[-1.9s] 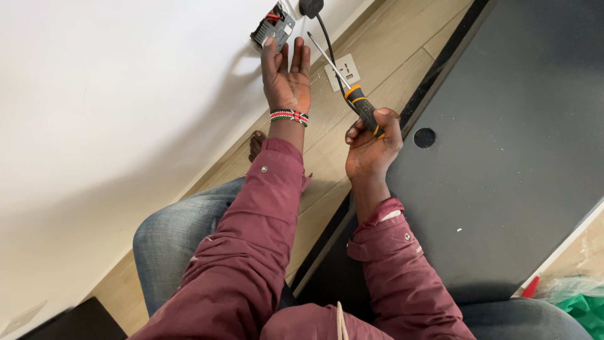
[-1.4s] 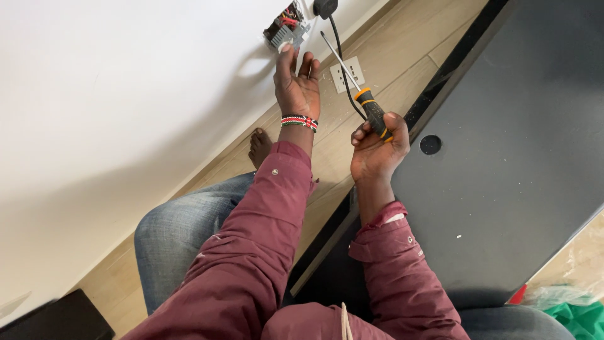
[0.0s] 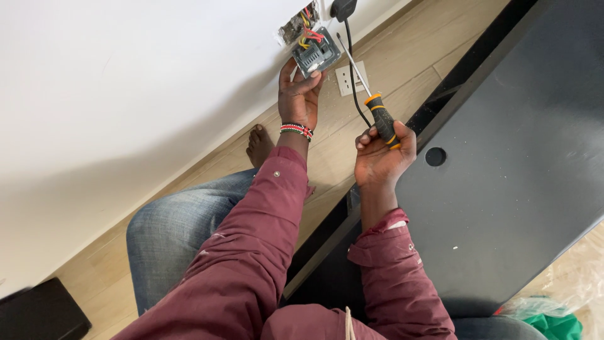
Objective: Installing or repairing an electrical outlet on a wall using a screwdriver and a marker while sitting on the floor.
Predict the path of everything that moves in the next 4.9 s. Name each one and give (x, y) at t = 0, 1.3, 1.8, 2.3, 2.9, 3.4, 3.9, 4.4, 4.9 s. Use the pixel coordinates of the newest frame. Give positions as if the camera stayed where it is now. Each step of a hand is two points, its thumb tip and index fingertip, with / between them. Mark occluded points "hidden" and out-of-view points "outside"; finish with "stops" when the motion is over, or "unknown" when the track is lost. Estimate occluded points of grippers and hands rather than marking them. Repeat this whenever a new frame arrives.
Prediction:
screwdriver with black and orange handle: (371, 97) (367, 99) (370, 98) (370, 96) (377, 94) (485, 179) (436, 162) stops
grey socket module with wires: (316, 53) (316, 56) (316, 54) (316, 53) (318, 51) (320, 45) (317, 42) (312, 37) (300, 29)
left hand: (319, 76)/(297, 56) (319, 79)/(296, 55) (320, 77)/(297, 53) (320, 77)/(297, 53) (321, 74)/(301, 53) (325, 66)/(313, 45) (322, 59)/(308, 42) (313, 50)/(312, 38) (304, 45)/(302, 46)
right hand: (397, 126)/(387, 133) (394, 128)/(388, 130) (400, 127)/(385, 130) (400, 126)/(386, 127) (412, 128)/(400, 120) (429, 193)/(447, 186) (413, 179)/(422, 179) stops

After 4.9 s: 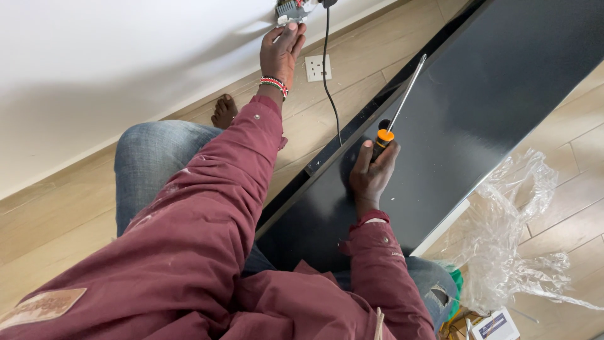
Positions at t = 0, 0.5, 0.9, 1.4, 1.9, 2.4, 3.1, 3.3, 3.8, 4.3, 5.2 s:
screwdriver with black and orange handle: (388, 131) (386, 133) (387, 134) (386, 134) (385, 134) (386, 134) (341, 80) (337, 76) stops
left hand: (293, 25)/(288, 27) (291, 9)/(299, 18) (295, 15)/(298, 21) (297, 19)/(284, 31) (301, 27)/(297, 25) (304, 17)/(306, 22) (309, 8)/(295, 24) (309, 3)/(297, 27) (314, 5)/(299, 28) (314, 4)/(299, 26) outside/(296, 25)
right hand: (371, 144)/(377, 147) (370, 145)/(376, 150) (370, 147)/(375, 151) (369, 147)/(375, 147) (369, 143)/(377, 142) (367, 145)/(379, 140) (341, 97)/(353, 81) (337, 93)/(347, 76) (334, 91)/(346, 75) stops

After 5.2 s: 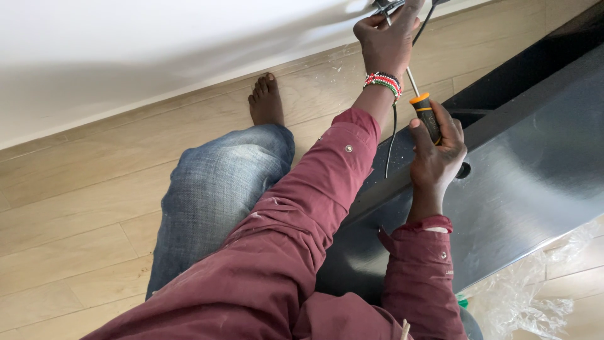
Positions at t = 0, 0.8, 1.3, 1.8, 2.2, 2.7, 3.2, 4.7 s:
screwdriver with black and orange handle: (419, 97) (416, 97) (401, 104) (401, 102) stops
left hand: outside/(383, 20) (419, 0)/(382, 20) (409, 13)/(382, 17) (426, 35)/(391, 32) (391, 58)/(364, 51) (426, 36)/(393, 29) (416, 13)/(383, 8) (410, 21)/(380, 13)
right hand: (414, 118)/(430, 102) (412, 120)/(426, 103) (396, 127)/(408, 110) (396, 121)/(408, 108) (397, 121)/(406, 108) (399, 119)/(403, 105) (394, 119)/(401, 105) (421, 120)/(381, 134)

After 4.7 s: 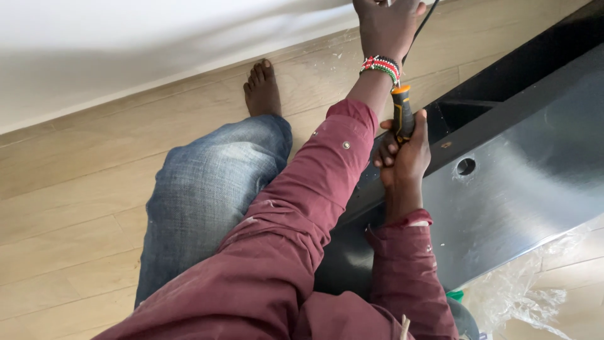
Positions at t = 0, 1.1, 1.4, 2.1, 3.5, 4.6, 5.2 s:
screwdriver with black and orange handle: (400, 90) (400, 89) (399, 89) (402, 86) (404, 88) (385, 79) (382, 83)
left hand: (417, 4)/outside outside outside outside outside (350, 121)/(352, 116) (313, 124)/(313, 120)
right hand: (425, 111)/(383, 126) (428, 117)/(389, 135) (423, 118)/(398, 121) (416, 125)/(402, 127) (440, 112)/(398, 117) (413, 107)/(381, 120) (373, 106)/(391, 103)

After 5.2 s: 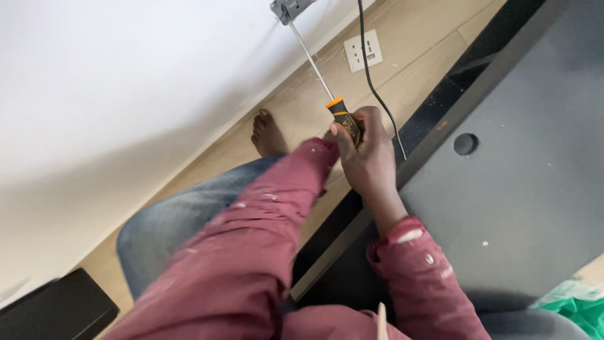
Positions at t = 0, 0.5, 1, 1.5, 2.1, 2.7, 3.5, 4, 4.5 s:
screwdriver with black and orange handle: (334, 102) (328, 104) (339, 99) (343, 95) (335, 97) (334, 103) (368, 105) (366, 105) (366, 95)
left hand: (313, 154)/(311, 151) (337, 232)/(328, 237) (326, 176)/(319, 169) (328, 173)/(325, 165) (330, 124)/(326, 114) (302, 35)/(304, 32) outside outside (313, 2)/outside
right hand: (334, 126)/(353, 115) (355, 100)/(333, 131) (353, 99)/(341, 116) (356, 105)/(360, 118) (350, 103)/(338, 108) (352, 131)/(340, 114) (383, 140)/(374, 121) (362, 140)/(375, 113) (366, 128)/(377, 98)

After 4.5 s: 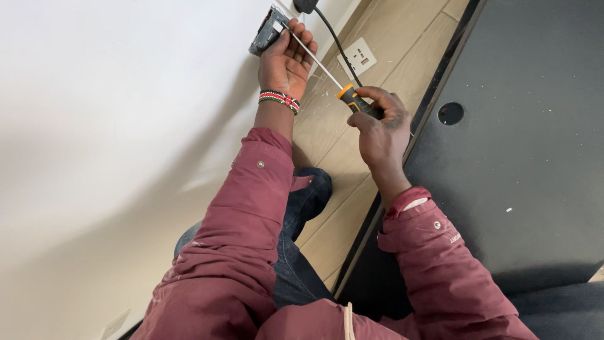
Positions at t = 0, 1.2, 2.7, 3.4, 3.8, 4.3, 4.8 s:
screwdriver with black and orange handle: (343, 91) (336, 82) (336, 79) (338, 80) (341, 76) (339, 75) (333, 79)
left hand: (288, 31)/(296, 22) (286, 31)/(292, 22) (325, 39)/(343, 49) (324, 30)/(339, 46) (352, 82)/(352, 69) (356, 60)/(350, 68) (348, 92)/(354, 77)
right hand: (351, 119)/(355, 91) (350, 112)/(344, 84) (360, 76)/(345, 101) (382, 86)/(362, 90) (372, 97)/(362, 105) (372, 87)/(361, 100) (370, 86)/(348, 115)

